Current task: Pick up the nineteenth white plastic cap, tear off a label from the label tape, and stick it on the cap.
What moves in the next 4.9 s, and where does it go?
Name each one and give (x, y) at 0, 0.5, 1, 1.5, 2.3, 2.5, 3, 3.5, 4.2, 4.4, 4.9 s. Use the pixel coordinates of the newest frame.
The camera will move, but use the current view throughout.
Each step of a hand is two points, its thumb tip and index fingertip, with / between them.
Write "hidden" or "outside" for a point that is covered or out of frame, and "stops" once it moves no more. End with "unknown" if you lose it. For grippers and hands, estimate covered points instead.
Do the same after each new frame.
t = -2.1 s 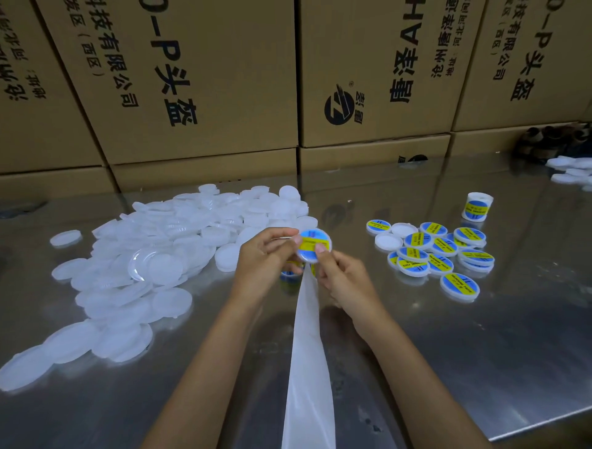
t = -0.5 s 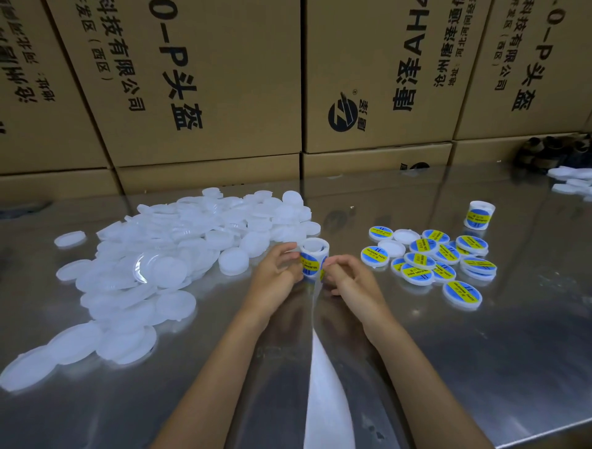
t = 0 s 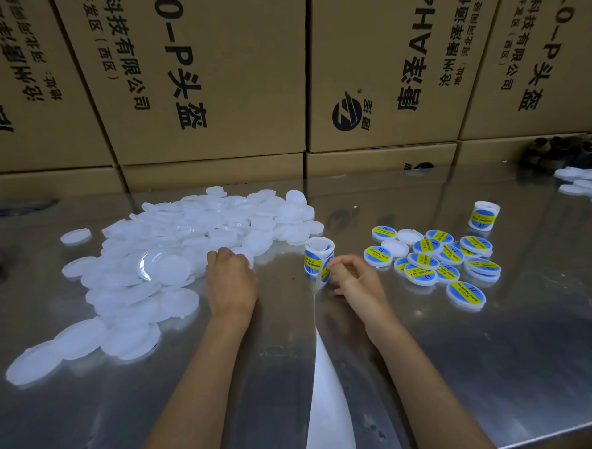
white plastic cap: (241, 256) (261, 247) (298, 257) (300, 257) (284, 255) (284, 255) (283, 243) (317, 253) (322, 257) (321, 253) (327, 255)
roll of label tape: (318, 258) (320, 257) (315, 260) (312, 265) (310, 261) (309, 261) (300, 273) stops
round blue and yellow label: hidden (324, 266) (326, 276) (324, 281) (304, 292) (309, 295) (327, 264) (325, 256) stops
left hand: (237, 269)/(240, 266) (244, 243)/(253, 243) (300, 249)/(303, 248) (305, 258)/(310, 241) (301, 263)/(287, 238) (299, 265)/(289, 240) (295, 247)/(290, 225) (303, 252)/(324, 231) (308, 256)/(329, 234) (308, 252)/(327, 228) (311, 251)/(331, 231)
right hand: (331, 266)/(328, 265) (315, 271)/(336, 250) (313, 281)/(323, 272) (303, 280)/(327, 283) (308, 289)/(312, 285) (314, 288)/(316, 291) (324, 270)/(331, 259) (316, 260)/(332, 251) (313, 258)/(330, 251) (314, 255)/(331, 245) (306, 255)/(340, 253)

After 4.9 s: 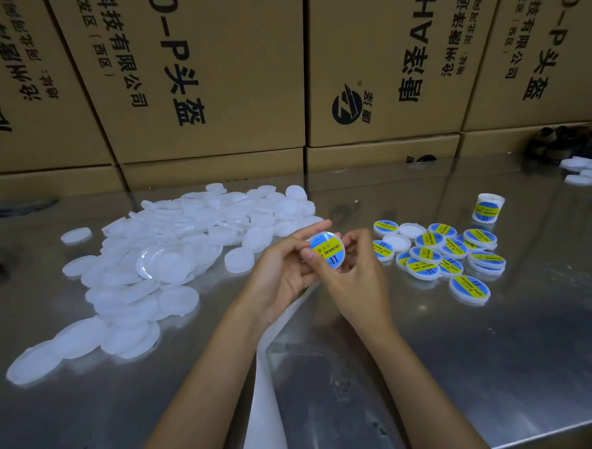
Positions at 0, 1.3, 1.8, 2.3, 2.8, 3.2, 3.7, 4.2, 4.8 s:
white plastic cap: (326, 250) (325, 256) (314, 253) (322, 257) (310, 249) (326, 269) (309, 259) (311, 251) (360, 234)
round blue and yellow label: (327, 250) (325, 256) (314, 253) (322, 257) (310, 249) (326, 269) (309, 259) (311, 251) (360, 234)
left hand: (310, 246)/(331, 226) (325, 257)/(318, 242) (305, 234)/(316, 233) (324, 257)/(324, 236) (303, 233)/(308, 230) (328, 270)/(326, 241) (300, 237)/(315, 245) (320, 258)/(320, 231) (274, 246)/(289, 225)
right hand: (305, 251)/(340, 249) (340, 237)/(338, 271) (321, 247)/(327, 274) (341, 240)/(333, 274) (316, 249)/(322, 280) (341, 241)/(337, 272) (318, 250)/(312, 278) (327, 242)/(321, 278) (359, 241)/(353, 260)

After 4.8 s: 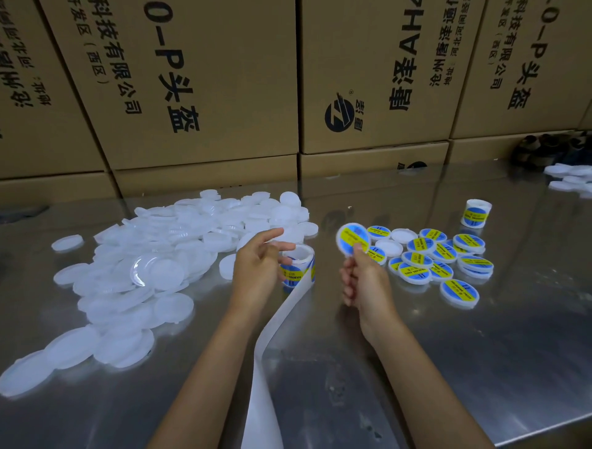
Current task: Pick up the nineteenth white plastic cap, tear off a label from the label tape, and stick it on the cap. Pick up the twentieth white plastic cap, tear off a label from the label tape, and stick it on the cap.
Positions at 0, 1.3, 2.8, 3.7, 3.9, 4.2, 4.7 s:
white plastic cap: (353, 240) (399, 281) stops
white plastic cap: (228, 267) (271, 245) (281, 256) (277, 265) (278, 268) (280, 269) (285, 273)
round blue and yellow label: (353, 240) (399, 280) stops
round blue and yellow label: hidden hidden (317, 275) (293, 288) (291, 291) (290, 292) (296, 294)
left hand: (268, 252)/(284, 232) (288, 258)/(268, 225) (277, 256)/(295, 239) (294, 270)/(289, 256) (292, 274)/(288, 258) (294, 272)/(291, 259) (284, 276)/(295, 258)
right hand: (352, 247)/(346, 265) (313, 250)/(317, 256) (296, 281)/(313, 268) (290, 289)/(298, 278) (289, 292)/(298, 281) (288, 292)/(296, 283) (292, 288)/(295, 283)

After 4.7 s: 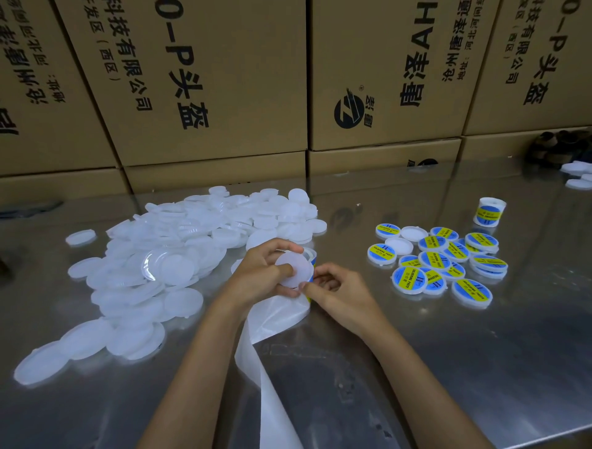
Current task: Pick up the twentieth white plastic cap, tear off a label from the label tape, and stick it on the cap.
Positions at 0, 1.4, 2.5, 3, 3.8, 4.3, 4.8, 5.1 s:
white plastic cap: (294, 269) (272, 249) (315, 249) (321, 250) (325, 259) (311, 258) (323, 261) (313, 261)
roll of label tape: (306, 256) (292, 289) stops
round blue and yellow label: (304, 291) (335, 246) (323, 252) (326, 251) (325, 259) (312, 258) (323, 261) (313, 261)
left hand: (293, 273)/(304, 255) (272, 248)/(281, 229) (304, 252)/(324, 228) (309, 253)/(327, 229) (310, 252)/(330, 236) (311, 243)/(301, 243) (328, 272)/(329, 238) (315, 246)/(309, 245)
right hand: (301, 285)/(304, 280) (341, 264)/(332, 247) (316, 253)/(324, 247) (317, 253)/(327, 247) (324, 245)/(346, 274) (306, 257)/(313, 273) (343, 243)/(343, 285) (314, 252)/(313, 277)

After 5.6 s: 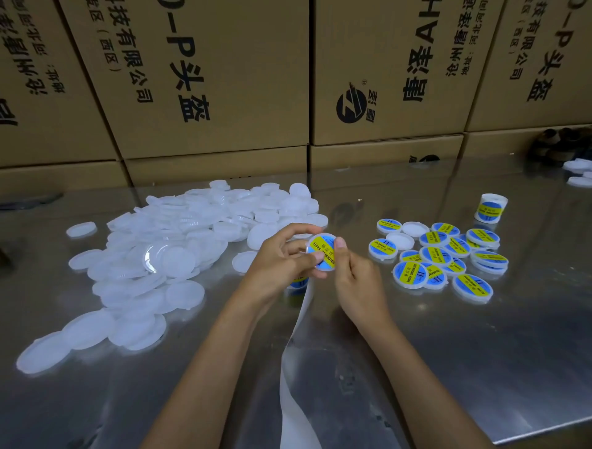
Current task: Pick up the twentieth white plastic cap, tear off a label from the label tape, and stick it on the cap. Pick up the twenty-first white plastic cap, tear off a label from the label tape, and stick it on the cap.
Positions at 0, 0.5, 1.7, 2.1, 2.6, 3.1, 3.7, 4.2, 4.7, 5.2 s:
white plastic cap: (324, 252) (304, 259) (386, 258) stops
white plastic cap: (243, 262) (243, 262) (243, 262) (254, 262) (256, 243) hidden hidden hidden hidden hidden
roll of label tape: (297, 280) (297, 280) (297, 280) (297, 280) (296, 265) (296, 265) (292, 256) stops
round blue and yellow label: (324, 252) (304, 259) (386, 257) stops
round blue and yellow label: hidden hidden hidden hidden hidden hidden hidden (301, 271) (296, 286) (295, 289)
left hand: (322, 255)/(321, 233) (309, 236)/(293, 245) (233, 255)/(233, 244) (260, 261)/(246, 249) (239, 237)/(249, 236) (291, 249)/(272, 270) (283, 242)/(266, 253) (298, 274)/(296, 283) (291, 262)/(291, 273) (293, 267)/(285, 277)
right hand: (339, 239)/(330, 277) (303, 257)/(316, 284) (362, 250)/(356, 249) (340, 258)/(336, 256) (316, 272)/(301, 245) (318, 275)/(313, 246) (296, 278)/(310, 248) (292, 275)/(300, 261) (295, 289)/(302, 276) (297, 288)/(306, 280)

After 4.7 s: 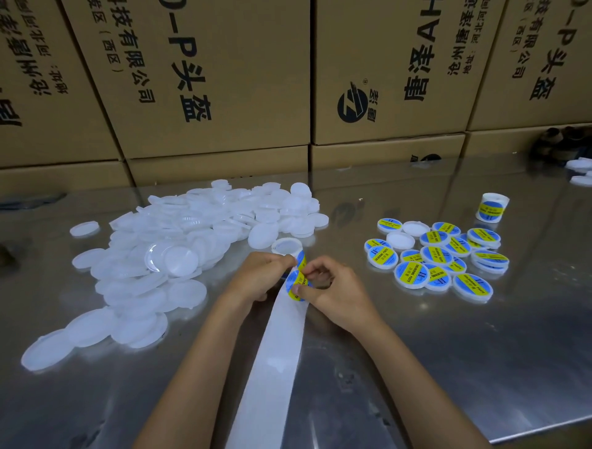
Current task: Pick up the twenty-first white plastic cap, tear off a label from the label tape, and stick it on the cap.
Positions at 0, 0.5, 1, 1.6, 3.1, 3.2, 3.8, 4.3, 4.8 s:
white plastic cap: hidden hidden hidden (298, 246) (318, 250) (318, 249) (326, 251) (324, 255) (318, 242)
roll of label tape: (289, 254) (290, 253) (290, 258) (295, 277) stops
round blue and yellow label: (296, 285) (296, 288) (328, 271) (324, 250) (322, 251) (322, 250) (328, 250) (324, 255) (318, 242)
left hand: (292, 261)/(292, 273) (293, 266)/(285, 276) (283, 246)/(289, 278) (299, 239)/(302, 224) (312, 253)/(327, 229) (313, 252)/(327, 229) (314, 239)/(330, 231) (322, 249)/(331, 237) (310, 238)/(313, 228)
right hand: (295, 287)/(302, 275) (297, 287)/(306, 279) (331, 270)/(341, 269) (323, 253)/(335, 243) (315, 253)/(332, 244) (313, 251)/(331, 245) (310, 245)/(340, 262) (342, 233)/(333, 258) (319, 246)/(334, 263)

